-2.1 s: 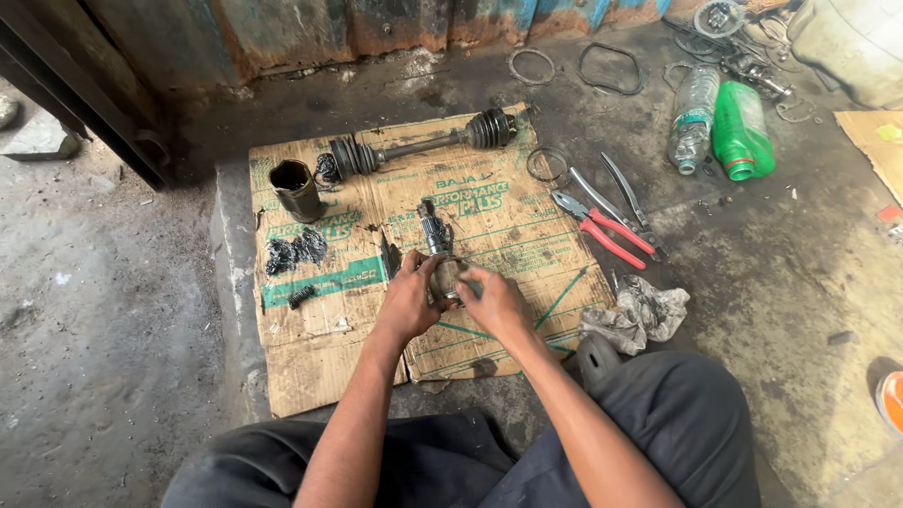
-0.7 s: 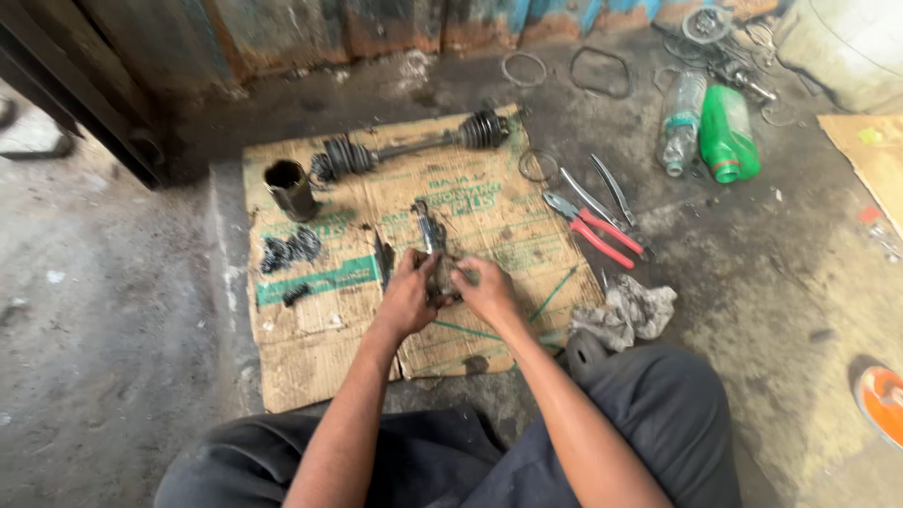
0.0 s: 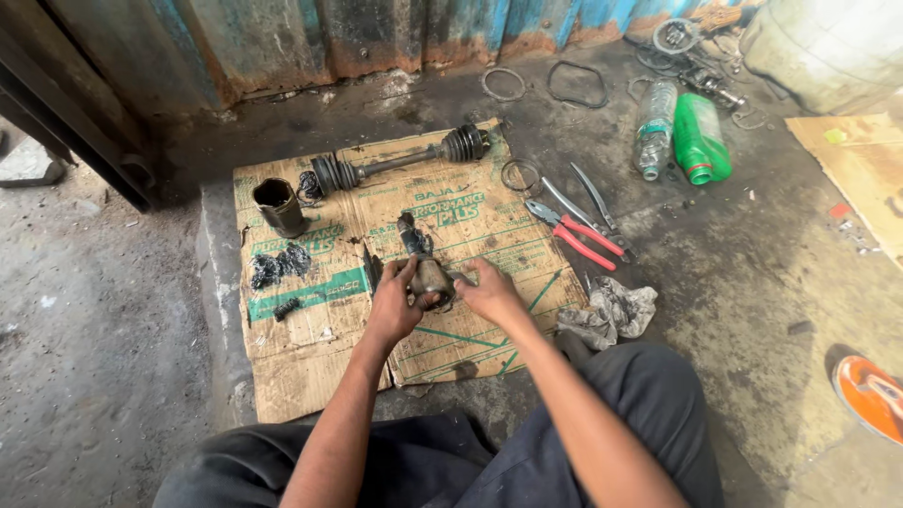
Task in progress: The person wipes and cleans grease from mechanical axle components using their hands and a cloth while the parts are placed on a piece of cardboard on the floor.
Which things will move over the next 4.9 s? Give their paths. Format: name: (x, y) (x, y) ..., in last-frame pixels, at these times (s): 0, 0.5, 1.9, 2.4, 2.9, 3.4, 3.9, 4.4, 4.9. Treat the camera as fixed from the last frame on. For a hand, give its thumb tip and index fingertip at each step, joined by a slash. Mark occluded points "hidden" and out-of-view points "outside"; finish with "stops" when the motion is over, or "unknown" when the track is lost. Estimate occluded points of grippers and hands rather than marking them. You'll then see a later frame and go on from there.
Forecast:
small flat metal scraper blade: (460, 277) (463, 293) (453, 299) (452, 300) stops
right hand: (453, 281)/(466, 264) (453, 299)/(462, 286) (452, 303)/(456, 295) (451, 308)/(456, 304) (448, 309)/(447, 300) stops

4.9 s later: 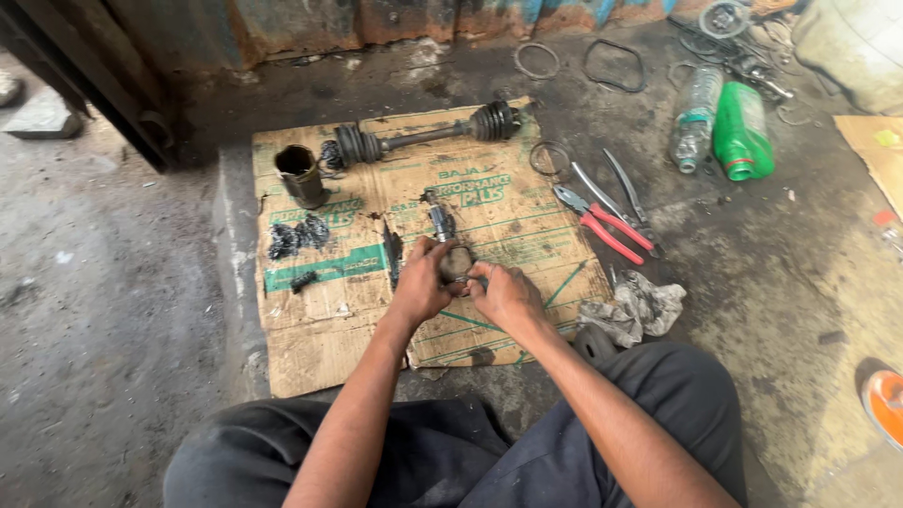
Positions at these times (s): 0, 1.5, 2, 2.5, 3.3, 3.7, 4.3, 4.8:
small flat metal scraper blade: (471, 279) (475, 274) (467, 276) (468, 265) (470, 262) (473, 257) (473, 273) (477, 264)
right hand: (471, 285)/(471, 277) (471, 278)/(473, 268) (469, 283)/(468, 275) (468, 273)/(468, 265) (467, 268)/(469, 256) (467, 264)/(470, 256) (470, 278)/(472, 269) (472, 271)/(476, 265)

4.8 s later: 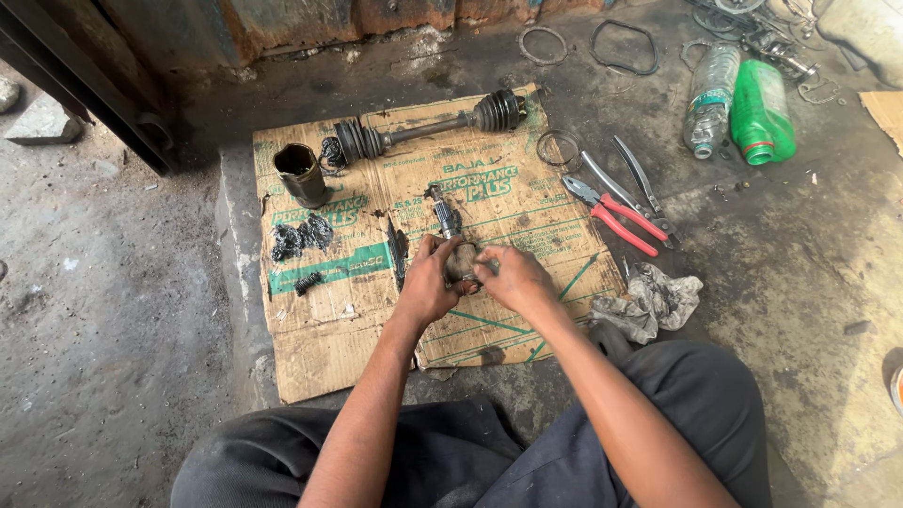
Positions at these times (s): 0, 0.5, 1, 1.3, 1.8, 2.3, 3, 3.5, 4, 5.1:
small flat metal scraper blade: (483, 264) (482, 255) (485, 258) (492, 271) (492, 268) (489, 276) (493, 271) (489, 282) stops
right hand: (477, 272)/(482, 264) (485, 267)/(485, 257) (475, 265)/(482, 256) (484, 281)/(491, 273) (481, 275)/(486, 270) (481, 283)/(487, 277) (479, 280)/(488, 274) (482, 290)/(489, 283) stops

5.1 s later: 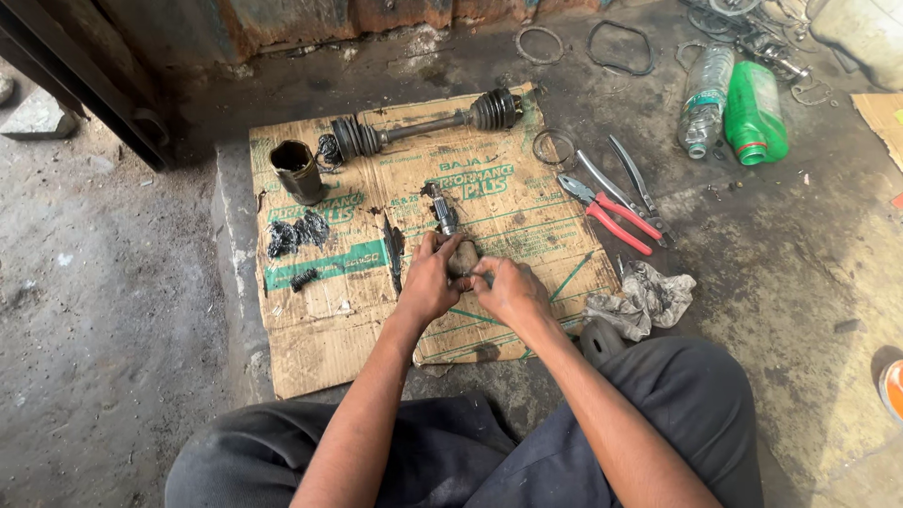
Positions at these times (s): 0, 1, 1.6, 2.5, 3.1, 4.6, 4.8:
right hand: (478, 285)/(479, 278) (474, 276)/(476, 267) (473, 276)/(480, 271) (473, 274)/(475, 264) (470, 272)/(475, 266) (474, 273)/(479, 270) (470, 262)/(477, 257)

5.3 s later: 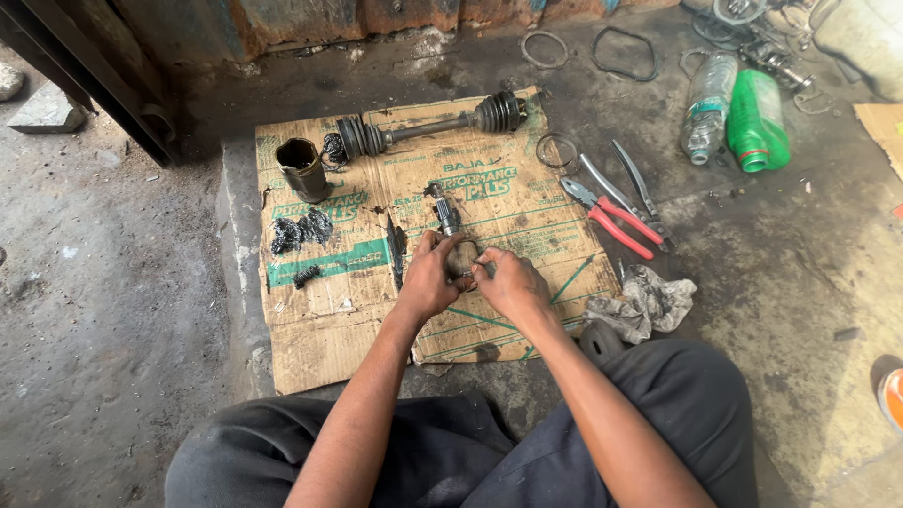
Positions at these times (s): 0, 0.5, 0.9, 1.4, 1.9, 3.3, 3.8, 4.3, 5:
small flat metal scraper blade: (483, 265) (482, 266) (481, 265) (478, 255) (476, 258) (474, 254) (475, 264) (478, 254) (476, 248)
left hand: (471, 286)/(460, 234) (471, 288)/(458, 232) (468, 288)/(458, 234) (466, 287)/(456, 233) (466, 286)/(457, 233) (464, 288)/(444, 221) (463, 286)/(445, 219) (465, 288)/(450, 223) (468, 286)/(451, 223)
right hand: (478, 275)/(483, 268) (473, 269)/(480, 269) (475, 272)/(481, 268) (473, 264)/(477, 261) (468, 264)/(472, 256) (466, 259)/(471, 254) (469, 269)/(474, 264) (471, 260)/(475, 255) (472, 257)/(475, 251)

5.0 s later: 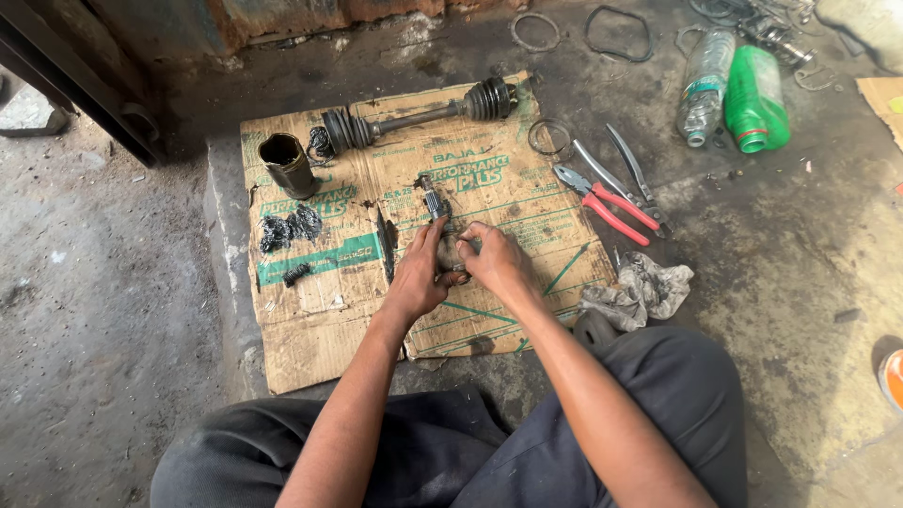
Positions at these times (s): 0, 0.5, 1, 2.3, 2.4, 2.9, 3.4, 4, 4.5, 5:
small flat metal scraper blade: (467, 241) (459, 241) (453, 240) (456, 258) hidden hidden hidden hidden hidden hidden
left hand: (460, 280)/(441, 216) (437, 275)/(429, 217) (452, 275)/(428, 222) (448, 286)/(433, 229) (454, 286)/(438, 231) (451, 284)/(439, 230) (452, 283)/(438, 229) (454, 280)/(428, 208) (455, 281)/(428, 201) (445, 279)/(424, 206)
right hand: (463, 250)/(467, 244) (471, 250)/(473, 239) (460, 247)/(453, 235) (470, 264)/(456, 250) (471, 258)/(460, 245) (474, 253)/(460, 239) (468, 243)/(456, 230) (467, 254)/(452, 243) (471, 260)/(457, 248) (463, 264)/(437, 244)

